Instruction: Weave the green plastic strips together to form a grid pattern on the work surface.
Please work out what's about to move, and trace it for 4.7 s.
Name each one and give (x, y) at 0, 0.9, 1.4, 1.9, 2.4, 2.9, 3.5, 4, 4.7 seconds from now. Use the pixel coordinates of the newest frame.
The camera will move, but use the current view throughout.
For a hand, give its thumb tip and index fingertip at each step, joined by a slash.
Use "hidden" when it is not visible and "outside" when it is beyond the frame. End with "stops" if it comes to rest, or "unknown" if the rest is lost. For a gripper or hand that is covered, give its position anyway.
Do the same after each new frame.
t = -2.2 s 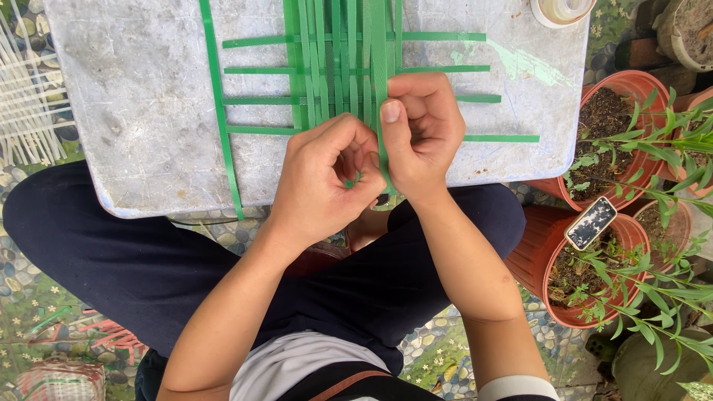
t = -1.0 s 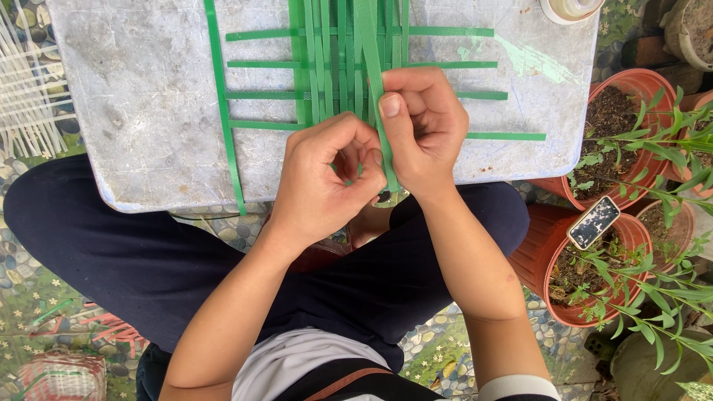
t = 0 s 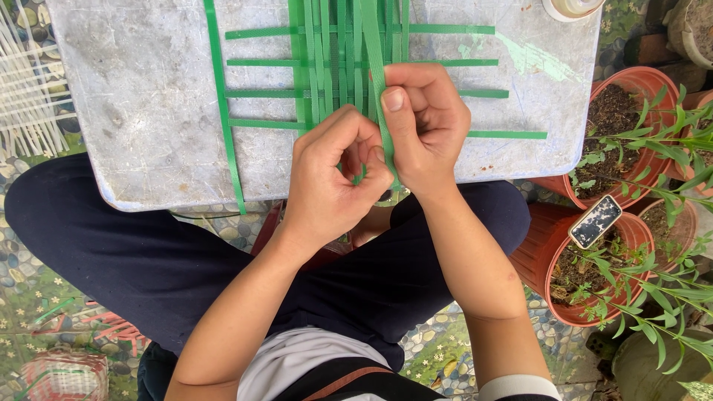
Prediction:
long green plastic strip: (373, 51) (380, 31) outside outside outside outside outside outside outside
left hand: (374, 152)/(367, 162) (381, 135)/(381, 149) (366, 124)/(366, 136) (339, 109)/(347, 138) (383, 213)/(391, 194) (360, 152)/(361, 151) (347, 147)/(350, 153) (338, 144)/(339, 150) (416, 148)/(402, 164)
right hand: (394, 90)/(386, 82) (401, 79)/(390, 69) (372, 104)/(367, 94) (380, 110)/(372, 101) (434, 90)/(422, 87) (368, 123)/(358, 118) (354, 119)/(339, 113) (347, 127)/(336, 117) (424, 133)/(417, 127)

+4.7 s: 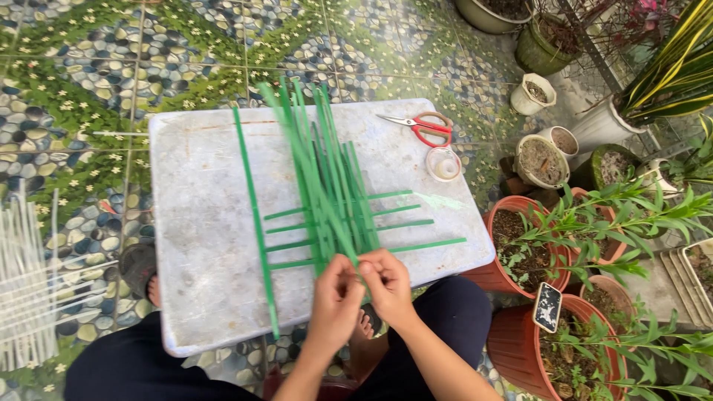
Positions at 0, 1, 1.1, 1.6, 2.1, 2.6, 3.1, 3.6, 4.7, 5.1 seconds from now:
long green plastic strip: (311, 178) (305, 155) (313, 166) (304, 143) (320, 173) (322, 188) (313, 185) (288, 182) (380, 175) (367, 181)
left hand: (362, 273)/(355, 284) (366, 280)/(362, 284) (361, 281)/(356, 289) (323, 269)/(313, 281) (314, 284)/(306, 287) (317, 287)/(316, 291) (321, 277)/(323, 280) (318, 280)/(321, 289) (340, 337)/(333, 348) (342, 336)/(352, 319)
right hand: (365, 264)/(361, 263) (368, 265)/(363, 262) (364, 269)/(360, 268) (327, 267)/(327, 262) (321, 278)/(321, 274) (330, 279)/(327, 275) (333, 272)/(331, 267) (324, 275)/(318, 271) (375, 243)/(369, 242) (368, 248)/(363, 245)

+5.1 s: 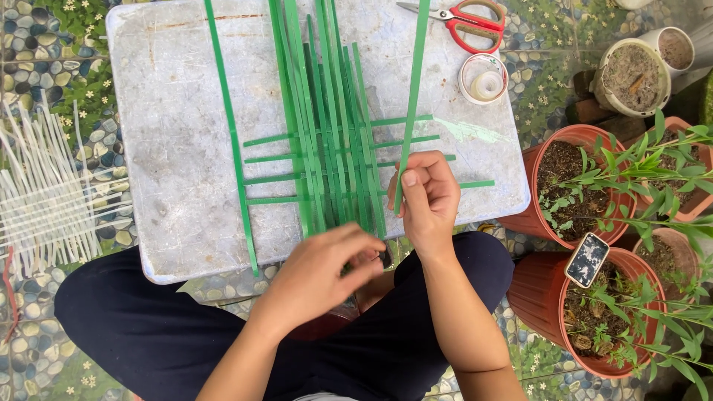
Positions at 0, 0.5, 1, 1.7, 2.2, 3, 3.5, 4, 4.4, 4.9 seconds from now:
long green plastic strip: (416, 84) (335, 85) (313, 55) (316, 44) (295, 51) (317, 37) (293, 46) (287, 79) (353, 49) (485, 82)
left hand: (370, 268)/(383, 250) (344, 204)/(347, 205) (327, 210)/(322, 209) (332, 211)/(333, 212) (322, 213)/(317, 217) (320, 211)/(323, 203) (319, 215)/(318, 214) (316, 221)/(314, 227) (294, 207)/(297, 221) (358, 301)/(364, 248)
right hand: (409, 172)/(402, 168) (366, 197)/(364, 188) (357, 199)/(360, 195) (367, 192)/(370, 188) (359, 199)/(359, 193) (360, 192)/(364, 189) (355, 204)/(354, 196) (341, 216)/(334, 209) (375, 191)/(369, 187) (425, 143)/(431, 151)

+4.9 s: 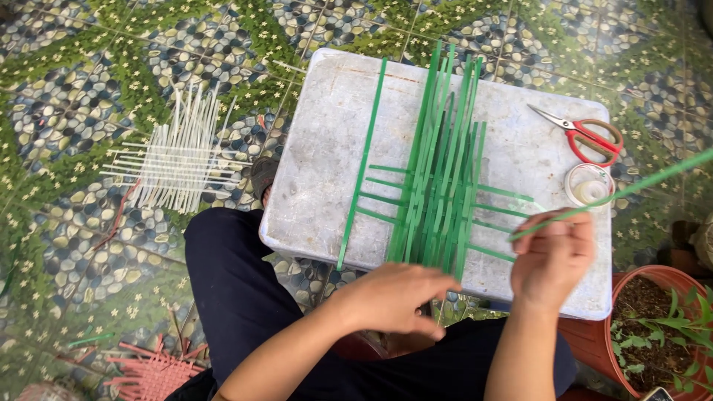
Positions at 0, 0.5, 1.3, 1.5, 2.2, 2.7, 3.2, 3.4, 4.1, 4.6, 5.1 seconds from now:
long green plastic strip: (629, 189) (557, 148) (535, 172) (517, 175) (480, 171) (469, 172) (457, 163) (457, 162) (465, 145) (499, 121) (522, 158)
left hand: (446, 331)/(459, 290) (444, 246)/(457, 228) (439, 248)/(451, 247) (441, 250)/(449, 252) (431, 248)/(431, 255) (433, 246)/(432, 253) (427, 248)/(425, 252) (425, 246)/(424, 250) (427, 243)/(423, 249) (426, 248)/(423, 247) (429, 249)/(423, 250)
right hand: (551, 221)/(554, 228) (460, 240)/(463, 246) (477, 238)/(478, 235) (466, 240)/(466, 235) (452, 244)/(452, 238) (446, 248)/(446, 241) (440, 251)/(439, 240) (441, 251)/(440, 241) (441, 247)/(443, 238) (446, 243)/(449, 241) (448, 246)/(450, 244)

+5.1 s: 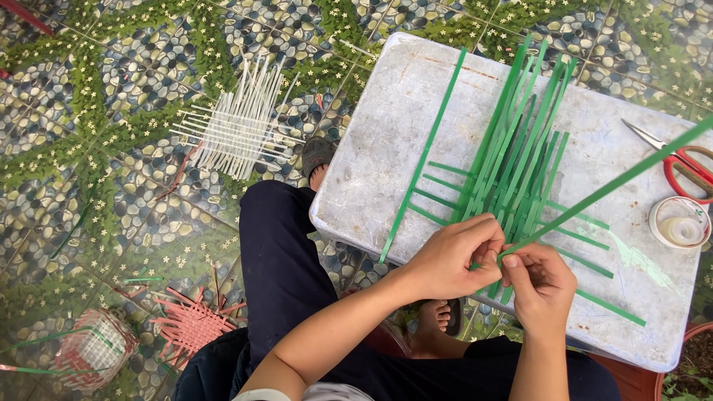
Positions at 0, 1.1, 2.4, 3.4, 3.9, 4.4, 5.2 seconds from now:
long green plastic strip: (624, 178) (643, 135) (642, 161) (609, 156) (677, 206) (676, 212) (632, 166)
left hand: (494, 258)/(488, 259) (508, 271)/(505, 266) (503, 254)/(500, 257) (505, 254)/(514, 251) (500, 259)/(514, 259) (502, 263)/(512, 262) (503, 265)/(507, 265)
right hand: (510, 258)/(512, 257) (514, 264)/(515, 259) (507, 256)/(509, 252) (514, 257)/(513, 253) (515, 254)/(510, 249) (531, 254)/(522, 247) (519, 252)/(527, 229)

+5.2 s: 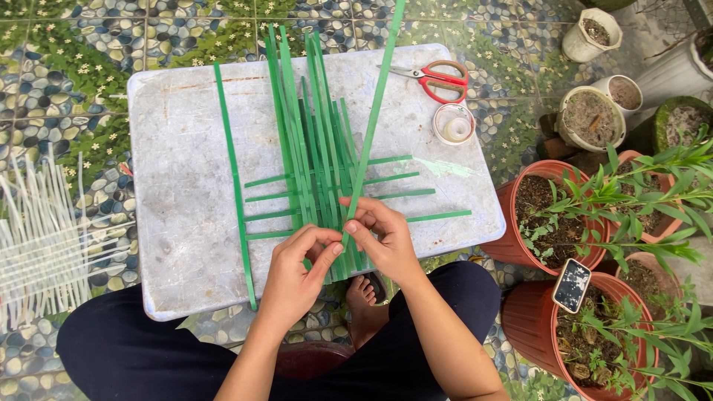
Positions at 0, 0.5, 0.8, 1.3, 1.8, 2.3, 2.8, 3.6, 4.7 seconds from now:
long green plastic strip: (375, 111) (369, 115) (369, 116) (367, 116) (352, 122) (359, 127) (366, 132) (373, 132) (362, 173)
left hand: (338, 245)/(342, 241) (344, 250)/(345, 250) (339, 247)/(338, 257) (345, 251)/(346, 255) (342, 250)/(340, 255) (342, 251)/(344, 253) (343, 256)/(343, 249) (338, 251)/(342, 257) (365, 207)/(358, 174)
right hand: (348, 223)/(343, 201) (351, 223)/(344, 202) (351, 223)/(343, 200) (348, 226)/(343, 205) (344, 228)/(335, 212) (349, 230)/(342, 213) (351, 225)/(343, 221) (356, 223)/(348, 212) (375, 220)/(373, 196)

